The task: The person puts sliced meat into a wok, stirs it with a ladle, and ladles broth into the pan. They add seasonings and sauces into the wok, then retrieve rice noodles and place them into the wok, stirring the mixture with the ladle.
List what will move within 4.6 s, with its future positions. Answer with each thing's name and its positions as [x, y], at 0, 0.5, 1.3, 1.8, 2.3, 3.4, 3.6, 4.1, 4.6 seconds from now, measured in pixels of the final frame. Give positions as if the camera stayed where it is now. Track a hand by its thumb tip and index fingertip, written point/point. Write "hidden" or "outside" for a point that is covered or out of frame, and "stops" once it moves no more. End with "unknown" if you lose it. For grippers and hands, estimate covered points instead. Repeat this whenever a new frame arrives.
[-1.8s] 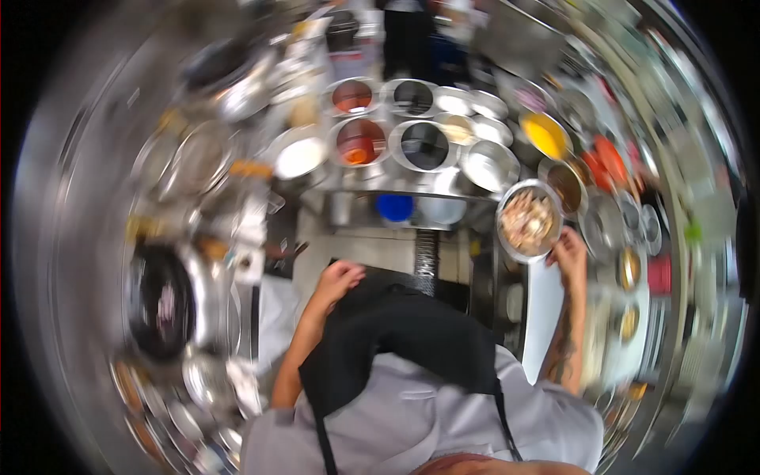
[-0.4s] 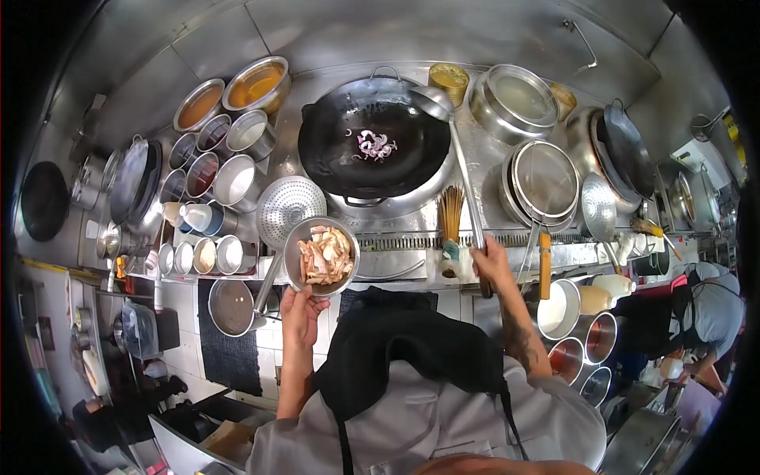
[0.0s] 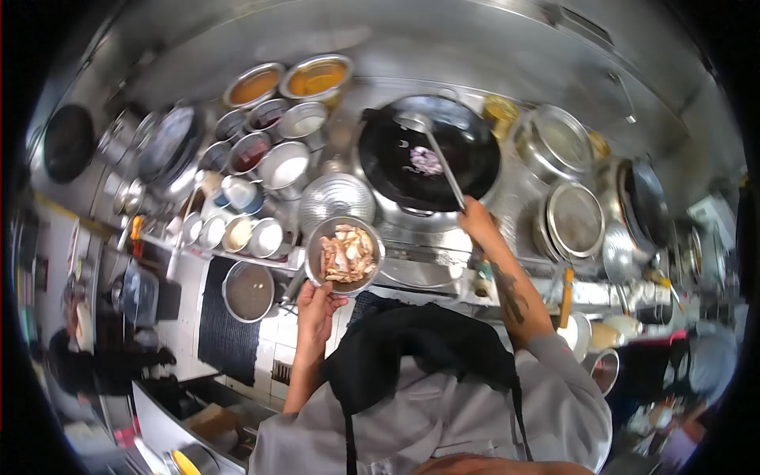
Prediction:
small steel bowl: [344, 254] [310, 246] [307, 249] [305, 251] [310, 251] [320, 266] [330, 274] [332, 248] [327, 237]
long steel ladle with wooden handle: [442, 164] [460, 181] [442, 194] [457, 192] [470, 188] [444, 205] [479, 233] [455, 197] [442, 208]
left hand: [330, 282]/[331, 274] [297, 272]/[298, 267] [298, 276]/[301, 270] [298, 277]/[299, 278] [301, 275]/[301, 275] [312, 296]/[311, 289] [324, 303]/[322, 294] [320, 276]/[320, 269] [311, 262]/[312, 257]
right hand: [461, 213]/[462, 206] [477, 248]/[476, 242] [474, 254]/[474, 256] [475, 246]/[475, 245] [482, 248]/[481, 242] [476, 258]/[474, 252] [493, 264]/[491, 260] [470, 270]/[472, 257] [461, 272]/[461, 272]

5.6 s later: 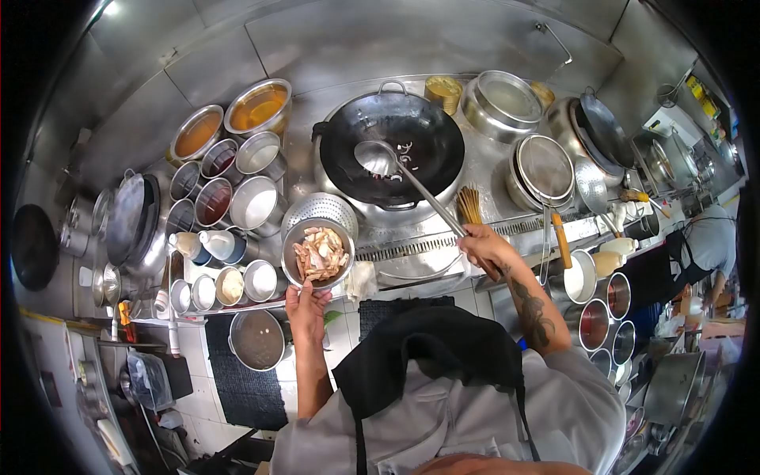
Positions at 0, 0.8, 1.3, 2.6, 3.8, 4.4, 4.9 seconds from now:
small steel bowl: [318, 254] [323, 243] [332, 238] [335, 201] [386, 129] outside outside
long steel ladle with wooden handle: [424, 194] [428, 183] [414, 188] [436, 187] [486, 151] [450, 202] [441, 214]
left hand: [307, 281]/[307, 280] [309, 275]/[308, 275] [315, 271]/[315, 271] [310, 235]/[309, 238] [361, 152]/[358, 163] [333, 469]/[338, 467] outside
right hand: [460, 241]/[461, 244] [447, 227]/[448, 226] [440, 232]/[443, 229] [461, 236]/[464, 236] [510, 228]/[501, 220] [468, 249]/[474, 251] [448, 258]/[454, 261]

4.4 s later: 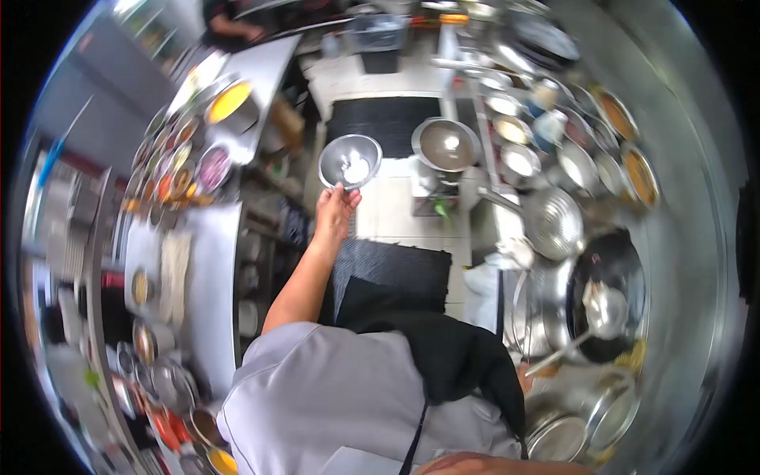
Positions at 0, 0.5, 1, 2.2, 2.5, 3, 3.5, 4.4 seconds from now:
small steel bowl: [350, 163] [210, 247] [197, 235] stops
long steel ladle with wooden handle: [570, 346] [565, 336] [588, 349] [638, 250] [619, 155] [596, 138] [628, 149] [592, 366]
left hand: [338, 183]/[339, 189] [215, 259]/[217, 260] [345, 216]/[350, 214] [414, 212]/[415, 211] [377, 198]/[375, 204] [355, 208]/[353, 208] [367, 195]/[365, 198] [380, 236]/[378, 233]
right hand: [525, 360]/[521, 366] [521, 341]/[517, 346] [541, 371]/[546, 369] [607, 268]/[609, 265] [603, 168]/[602, 171] [588, 148]/[586, 151] [629, 158]/[627, 157] [562, 376]/[564, 376]

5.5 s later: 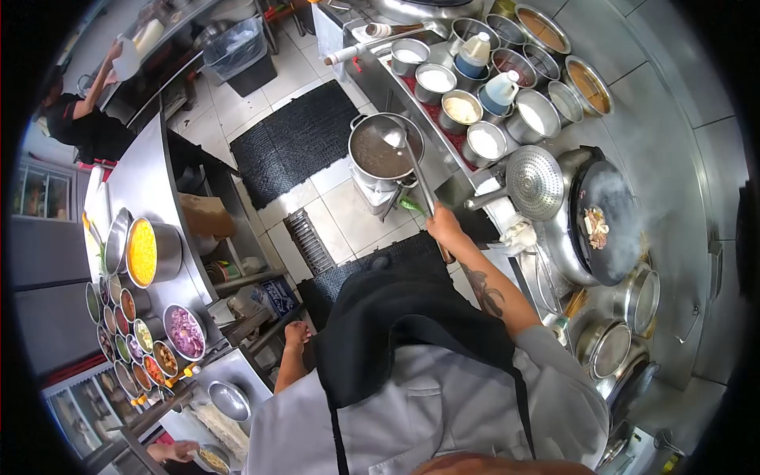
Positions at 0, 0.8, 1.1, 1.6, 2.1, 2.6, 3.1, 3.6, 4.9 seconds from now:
long steel ladle with wooden handle: [419, 180] [407, 188] [418, 191] [439, 203] [546, 254] [628, 292] [633, 291] [613, 315] [462, 199]
left hand: [305, 321]/[307, 322] [304, 308]/[305, 307] [308, 301]/[308, 301] [315, 290]/[318, 291] [348, 285]/[349, 288] [464, 293]/[461, 292] [515, 341]/[521, 333] [522, 347]/[534, 338] [334, 331]/[331, 328]
right hand: [429, 219]/[435, 212] [421, 215]/[415, 213] [438, 223]/[430, 221] [468, 253]/[455, 246] [573, 316]/[556, 304] [630, 318]/[623, 311] [607, 327]/[617, 321] [584, 359]/[596, 353] [480, 247]/[476, 243]

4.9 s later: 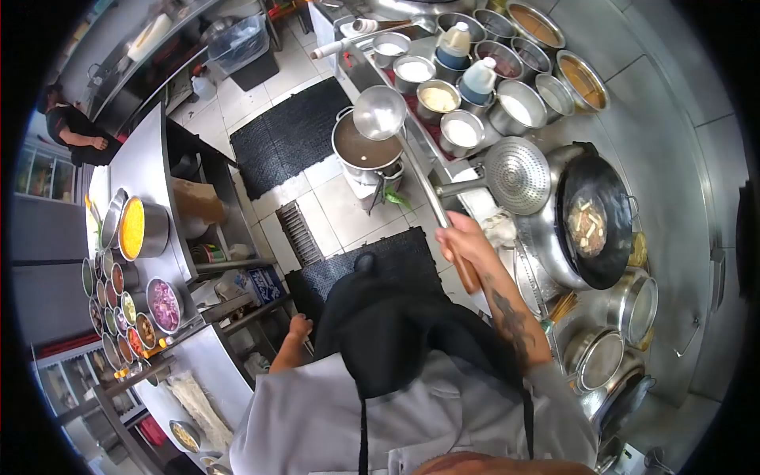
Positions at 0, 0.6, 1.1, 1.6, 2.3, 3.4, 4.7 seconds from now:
long steel ladle with wooden handle: [422, 180] [381, 173] [389, 159] [520, 213] [601, 279] [571, 279] [600, 291]
left hand: [310, 319]/[307, 316] [282, 308]/[283, 310] [288, 291]/[289, 292] [312, 290]/[309, 290] [328, 229]/[326, 236] [345, 160]/[345, 164] [331, 140]/[323, 134]
right hand: [439, 232]/[437, 227] [386, 201]/[390, 201] [406, 195]/[401, 193] [545, 283]/[524, 265] [576, 304]/[578, 302] [544, 317]/[551, 311] [567, 320]/[576, 315]

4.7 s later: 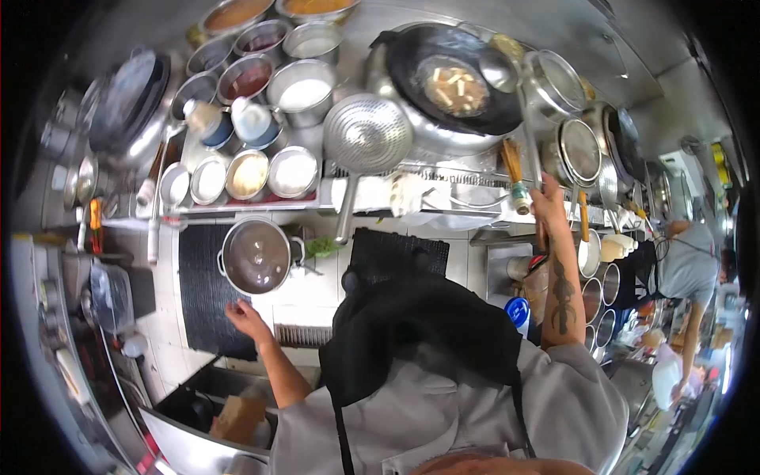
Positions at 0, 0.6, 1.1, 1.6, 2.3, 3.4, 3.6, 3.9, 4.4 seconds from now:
long steel ladle with wooden handle: [528, 137] [534, 106] [533, 107] [538, 116] [521, 86] [479, 31] [481, 27] [492, 31] [485, 33]
small metal seasoning spoon: hidden hidden hidden hidden hidden [164, 188] [182, 179] [189, 177] [192, 179]
left hand: [240, 299]/[231, 301] [511, 149]/[505, 140] [498, 136]/[492, 138] [495, 138]/[495, 134] [196, 197]/[190, 195] [154, 203]/[155, 204] [176, 187]/[177, 188] [179, 185]/[181, 186] [182, 185]/[184, 187]
right hand: [530, 189]/[532, 174] [538, 154]/[537, 144] [539, 169]/[539, 152] [540, 170]/[538, 161] [514, 142]/[513, 136] [470, 97]/[474, 85] [474, 99]/[478, 87] [485, 107]/[489, 94] [479, 108]/[482, 93]

